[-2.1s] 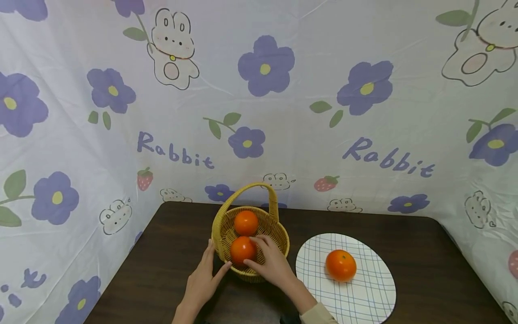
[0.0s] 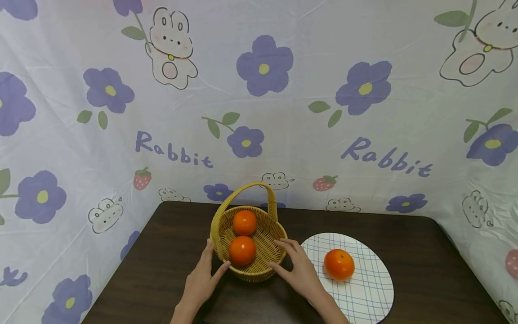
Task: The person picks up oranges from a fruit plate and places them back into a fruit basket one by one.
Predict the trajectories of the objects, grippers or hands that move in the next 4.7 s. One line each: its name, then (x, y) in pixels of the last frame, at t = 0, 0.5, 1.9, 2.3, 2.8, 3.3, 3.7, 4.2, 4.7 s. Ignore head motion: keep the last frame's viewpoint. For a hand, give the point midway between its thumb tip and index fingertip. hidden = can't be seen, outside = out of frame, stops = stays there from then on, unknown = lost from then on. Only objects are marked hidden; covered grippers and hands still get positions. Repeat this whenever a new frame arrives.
right hand: (274, 244) (283, 245) (311, 244) (319, 244) (328, 245) (335, 249) stops

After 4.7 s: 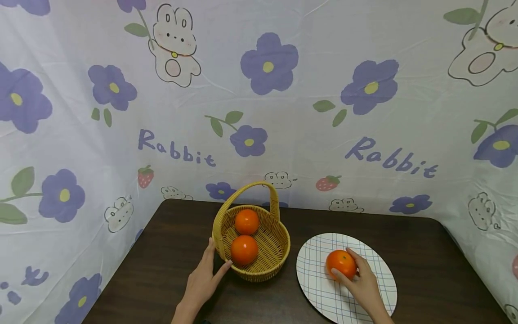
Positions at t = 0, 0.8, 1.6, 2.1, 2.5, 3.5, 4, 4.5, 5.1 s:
orange with green stem spot: (342, 265) (328, 255) (314, 248) (305, 245) (298, 242) (284, 240) (280, 239) (277, 240) (274, 242)
right hand: (336, 249) (323, 240) (310, 234) (302, 231) (295, 229) (282, 227) (278, 227) (275, 228) (271, 230)

